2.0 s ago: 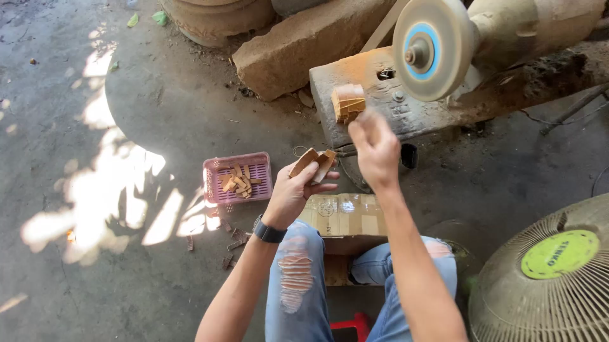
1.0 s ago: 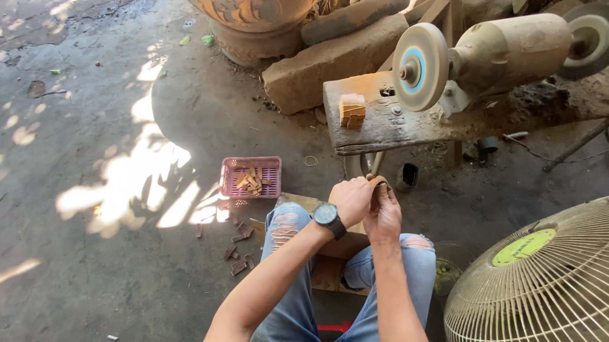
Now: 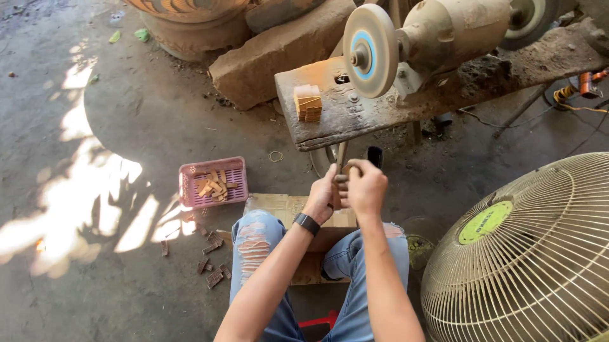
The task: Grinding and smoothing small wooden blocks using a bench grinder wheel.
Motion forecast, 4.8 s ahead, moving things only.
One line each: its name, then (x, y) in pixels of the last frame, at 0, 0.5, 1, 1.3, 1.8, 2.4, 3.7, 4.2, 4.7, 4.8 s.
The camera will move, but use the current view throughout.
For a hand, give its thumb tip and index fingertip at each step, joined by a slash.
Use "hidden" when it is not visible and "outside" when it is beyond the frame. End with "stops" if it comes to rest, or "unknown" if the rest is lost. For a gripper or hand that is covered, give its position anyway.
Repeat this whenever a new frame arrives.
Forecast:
small brown wooden block: (363, 148) (364, 135) (359, 131) (368, 125) stops
left hand: (334, 164)/(349, 178) (364, 139)/(363, 143) (364, 143)/(361, 137) (367, 135)/(365, 131) (364, 132)/(362, 128) (362, 132)/(362, 127) (366, 133)/(365, 128) stops
right hand: (351, 168)/(348, 163) (370, 134)/(367, 134) (369, 131)/(365, 130) (372, 128)/(370, 125) (368, 124)/(367, 123) (367, 123)/(366, 120) (371, 123)/(370, 121) stops

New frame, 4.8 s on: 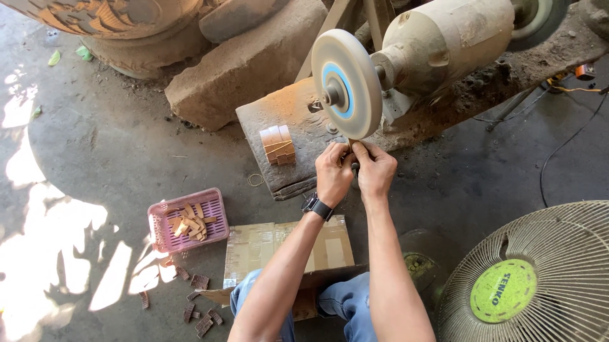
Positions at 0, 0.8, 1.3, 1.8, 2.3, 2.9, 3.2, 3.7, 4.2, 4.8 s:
small brown wooden block: (350, 143) (341, 144) (347, 145) (335, 138) (344, 142) (345, 146) (343, 145) (343, 142) (348, 142) (355, 141)
left hand: (351, 155)/(350, 151) (340, 156)/(337, 155) (343, 160)/(335, 154) (329, 141)/(330, 143) (341, 147)/(340, 149) (346, 146)/(341, 151) (341, 151)/(335, 154) (340, 152)/(335, 155) (344, 154)/(338, 156) (345, 145)/(344, 145)
right hand: (355, 143)/(355, 139) (344, 146)/(343, 143) (354, 144)/(352, 139) (346, 138)/(345, 135) (357, 138)/(354, 135) (353, 145)/(349, 133) (350, 150)/(346, 139) (349, 153)/(345, 137) (350, 148)/(347, 141) (362, 149)/(361, 143)

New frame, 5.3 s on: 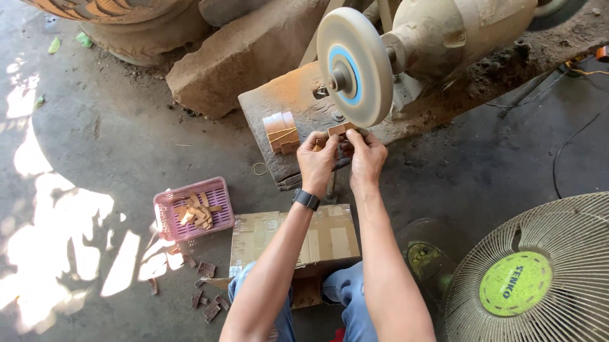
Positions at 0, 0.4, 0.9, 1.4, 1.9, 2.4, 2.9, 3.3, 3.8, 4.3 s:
small brown wooden block: (342, 129) (354, 134) (351, 137) (349, 138) (351, 134) (374, 153) (389, 152) (394, 149) (383, 143) (376, 143)
small brown wooden block: hidden hidden hidden hidden hidden hidden (353, 154) (361, 150) (357, 137) (354, 133)
left hand: (335, 135)/(334, 138) (356, 136)/(350, 140) (354, 139)/(346, 144) (351, 141)/(343, 145) (350, 142)/(343, 146) (343, 139)/(354, 149) (344, 147)/(366, 160) (366, 157)/(363, 155) (358, 151)/(355, 146) (354, 145)/(348, 144)
right hand: (352, 130)/(350, 129) (366, 133)/(362, 123) (362, 138)/(358, 126) (359, 140)/(356, 126) (360, 138)/(357, 126) (376, 139)/(373, 136) (366, 146)/(366, 142) (373, 142)/(372, 138) (362, 136)/(362, 135) (358, 133)/(355, 132)

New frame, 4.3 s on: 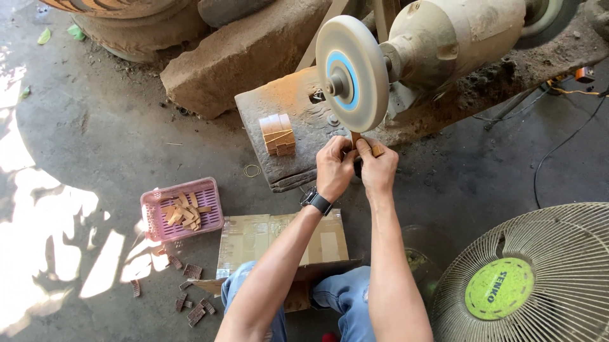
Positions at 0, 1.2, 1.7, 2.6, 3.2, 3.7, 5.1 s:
small brown wooden block: (355, 139) (351, 137) (352, 138) (353, 138) (355, 140) (355, 138) (340, 132)
left hand: (355, 150)/(349, 149) (350, 149)/(346, 147) (350, 150)/(347, 147) (352, 150)/(351, 147) (354, 150)/(352, 148) (353, 150)/(351, 147) (334, 137)/(335, 140)

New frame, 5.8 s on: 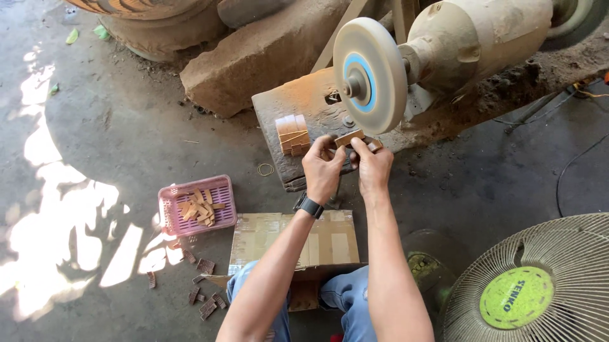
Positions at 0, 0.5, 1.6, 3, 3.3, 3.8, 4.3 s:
small brown wooden block: (349, 139) (355, 140) (369, 139) (350, 137) stops
left hand: (342, 146)/(336, 138) (356, 141)/(350, 147) (369, 140)/(362, 146) (344, 142)/(345, 145) (349, 147)/(344, 146) stops
right hand: (356, 138)/(356, 140) (366, 140)/(360, 134) (380, 141)/(373, 131) (361, 137)/(361, 141) (365, 143)/(362, 140) stops

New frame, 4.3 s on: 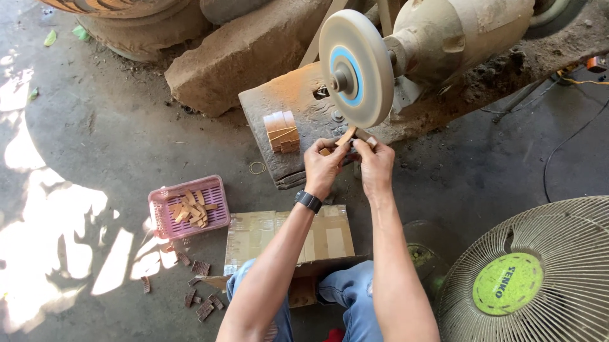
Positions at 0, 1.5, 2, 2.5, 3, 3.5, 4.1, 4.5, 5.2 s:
small brown wooden block: (346, 136) (370, 157) (379, 147) (377, 145) (373, 146) (374, 145) (375, 148) (378, 148) (384, 146)
left hand: (346, 144)/(341, 144) (359, 153)/(360, 175) (357, 154)/(356, 147) (354, 147)/(350, 143) (348, 148)/(347, 143) (349, 147)/(348, 142) (350, 151)/(350, 145) (352, 150)/(352, 144) (357, 150)/(356, 144)
right hand: (358, 140)/(354, 131) (356, 167)/(358, 172) (360, 142)/(358, 142) (360, 138)/(360, 136) (357, 138)/(355, 137) (357, 137)/(357, 136) (359, 140)/(360, 139) (361, 140)/(361, 138) (365, 139)/(366, 137)

